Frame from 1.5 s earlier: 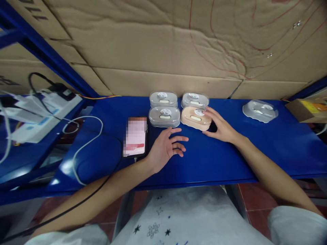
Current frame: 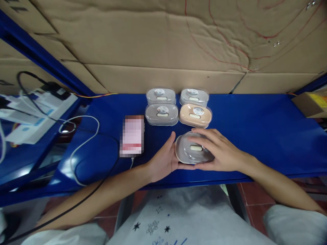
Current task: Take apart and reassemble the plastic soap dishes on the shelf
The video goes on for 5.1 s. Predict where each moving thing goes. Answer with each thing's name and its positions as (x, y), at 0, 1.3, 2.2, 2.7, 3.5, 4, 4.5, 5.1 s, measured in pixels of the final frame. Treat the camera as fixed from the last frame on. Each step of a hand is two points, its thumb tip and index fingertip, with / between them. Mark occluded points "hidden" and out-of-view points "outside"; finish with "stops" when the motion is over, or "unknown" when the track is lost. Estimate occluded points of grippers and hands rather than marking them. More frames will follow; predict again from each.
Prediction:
gray slotted soap dish tray: (194, 150) (193, 144) (195, 169) (184, 167) (184, 169) (184, 169) (184, 169) (195, 149)
clear soap dish lid with sticker: (195, 147) hidden (197, 137) (197, 137) (197, 137) (197, 137) (197, 137) hidden
cream base of gray soap dish: hidden (194, 143) (165, 116) (172, 124) (189, 127) (195, 133) (183, 131) (178, 132)
left hand: (177, 133)/(197, 141) (177, 131)/(190, 136) (146, 112)/(163, 109) (153, 116)/(166, 113) (174, 127)/(181, 125) (175, 129)/(176, 120) (166, 122)/(178, 121) (172, 124)/(185, 127)
right hand: (195, 166)/(188, 139) (204, 171)/(197, 130) (204, 189)/(190, 158) (187, 185)/(179, 161) (196, 142)/(192, 131) (197, 149)/(196, 143) (194, 191)/(184, 169) (200, 169)/(192, 154)

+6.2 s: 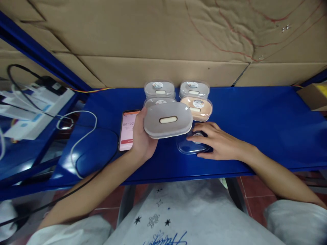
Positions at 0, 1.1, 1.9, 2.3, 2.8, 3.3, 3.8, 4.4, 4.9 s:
gray slotted soap dish tray: (168, 119) (187, 137) (188, 133) (187, 133) (192, 134) (213, 107) (224, 92) stops
clear soap dish lid with sticker: (193, 143) (188, 136) (190, 137) (188, 137) (193, 133) (214, 105) (225, 90) stops
peach slotted soap dish tray: (197, 109) (197, 109) (197, 109) (197, 109) (197, 109) (197, 109) (197, 109) (198, 115) (183, 134)
clear soap dish lid with sticker: (197, 106) (197, 106) (197, 106) (197, 106) (197, 106) (197, 106) (197, 106) (199, 113) (185, 132)
left hand: (146, 107)/(158, 102) (180, 140)/(182, 124) (188, 153)/(181, 126) (187, 155)/(182, 127) (176, 131)/(183, 123) (182, 132)/(192, 134) (183, 134)/(192, 137) (187, 140)/(189, 137) (170, 121)/(185, 124)
right hand: (198, 153)/(188, 139) (195, 154)/(191, 135) (198, 146)/(199, 133) (198, 144)/(197, 132) (199, 149)/(199, 120) unknown

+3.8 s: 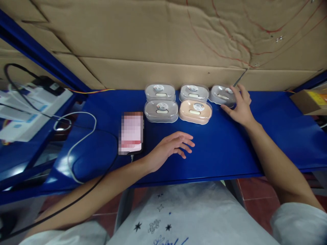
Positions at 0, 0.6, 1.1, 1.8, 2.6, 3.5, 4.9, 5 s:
peach slotted soap dish tray: (195, 112) (200, 118) (187, 136) (190, 144) (201, 128) stops
clear soap dish lid with sticker: (196, 110) (200, 115) (188, 133) (199, 114) (203, 111) stops
cream base of peach soap dish: hidden hidden hidden (189, 144) (179, 138) (191, 168) (187, 163) (190, 155)
left hand: (185, 136)/(193, 139) (188, 142)/(190, 139) (171, 123)/(186, 127) (175, 128)/(184, 132) (168, 122)/(180, 122) (183, 148)/(183, 150) (176, 128)/(187, 137) (177, 132)/(195, 144)
right hand: (219, 107)/(228, 89) (201, 131)/(201, 111) (196, 153)/(191, 127) (202, 125)/(199, 109) (198, 154)/(198, 121) (199, 145)/(194, 119) (195, 181)/(192, 178) (194, 174)/(190, 171)

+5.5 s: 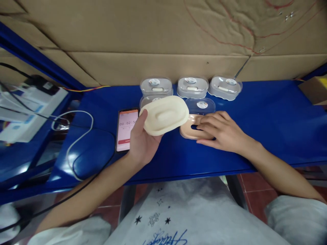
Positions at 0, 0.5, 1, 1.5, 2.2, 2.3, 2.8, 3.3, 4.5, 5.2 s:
peach slotted soap dish tray: (197, 127) (195, 134) (186, 134) (181, 129) (186, 141) (185, 138) (184, 134) (185, 134) (187, 138) (196, 110)
clear soap dish lid with sticker: (200, 106) (200, 106) (200, 106) (200, 106) (195, 115) (191, 124) (188, 130) (187, 133) (188, 134) (197, 107)
cream base of peach soap dish: (164, 115) (170, 122) (169, 133) (181, 128) (188, 139) (187, 138) hidden hidden hidden hidden
left hand: (148, 110)/(157, 100) (159, 111)/(174, 110) (184, 138)/(191, 122) (173, 126)/(181, 121) (179, 130)/(187, 130) (176, 127)/(187, 128) (170, 122)/(184, 122) (171, 123)/(184, 122) (175, 127)/(186, 126) (171, 124)/(181, 122)
right hand: (198, 141)/(196, 128) (198, 149)/(195, 135) (192, 147)/(185, 138) (195, 134)/(186, 119) (198, 130)/(197, 106) (196, 140)/(194, 112) (194, 149)/(189, 121) (194, 153)/(188, 128) (193, 155)/(185, 125) (204, 126)/(205, 91)

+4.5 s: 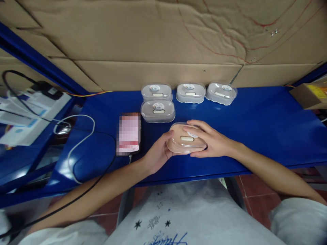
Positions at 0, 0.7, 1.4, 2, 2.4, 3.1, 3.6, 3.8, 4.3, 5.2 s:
gray slotted soap dish tray: (221, 95) (221, 95) (222, 99) (185, 136) (184, 140) (189, 172) (191, 152) (188, 150) (209, 139) (233, 130)
clear soap dish lid with sticker: (222, 92) (222, 92) (222, 96) (185, 133) (187, 134) (195, 130) (183, 126) (183, 126) (183, 126) (186, 131)
cream base of gray soap dish: hidden hidden hidden hidden hidden (189, 171) (192, 152) (189, 149) (193, 153) (189, 167)
peach slotted soap dish tray: (186, 140) (203, 108) stops
clear soap dish lid with sticker: (188, 136) (203, 106) stops
left hand: (175, 130)/(185, 129) (171, 127)/(180, 125) (177, 133)/(187, 137) (164, 121)/(181, 125) (168, 126)/(179, 129) (184, 144)/(191, 150) (179, 134)/(184, 135) (176, 132)/(183, 133) (194, 167)/(191, 132) (177, 156)/(180, 157)
right hand: (192, 157)/(184, 128) (202, 130)/(203, 96) (219, 106)/(227, 90) (193, 155)/(190, 124) (197, 145)/(188, 125) (198, 144)/(193, 124) (201, 159)/(188, 135) (191, 172)/(180, 144) (215, 155)/(201, 130) (200, 143)/(193, 132)

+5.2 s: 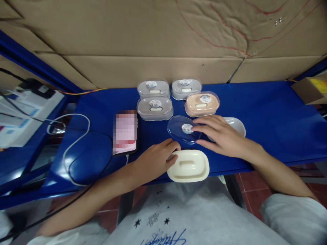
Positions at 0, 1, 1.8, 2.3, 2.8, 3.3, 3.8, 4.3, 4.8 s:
gray slotted soap dish tray: (232, 127) (222, 131) (188, 146) (185, 144) (160, 119) (176, 142) (182, 136) (180, 139) (181, 139)
clear soap dish lid with sticker: (184, 129) (185, 124) (185, 124) (185, 124) (193, 132) (190, 121) (195, 129) (186, 136) (184, 135)
cream base of gray soap dish: (188, 166) (183, 157) (175, 144) (188, 144) (162, 119) (176, 140) (184, 136) hidden hidden
left hand: (176, 155)/(179, 155) (171, 145)/(173, 145) (177, 131)/(183, 134) (187, 153)/(188, 131) (140, 112)/(142, 111) (157, 119)/(167, 123) (167, 121)/(178, 124) (169, 125)/(177, 126) (177, 133)/(176, 126)
right hand: (199, 142)/(191, 131) (220, 145)/(210, 118) (192, 163)/(182, 137) (188, 163)/(181, 136) (191, 141)/(188, 124) (192, 142)/(187, 124) (195, 149)/(192, 120) (188, 156)/(182, 133) (188, 155)/(181, 135)

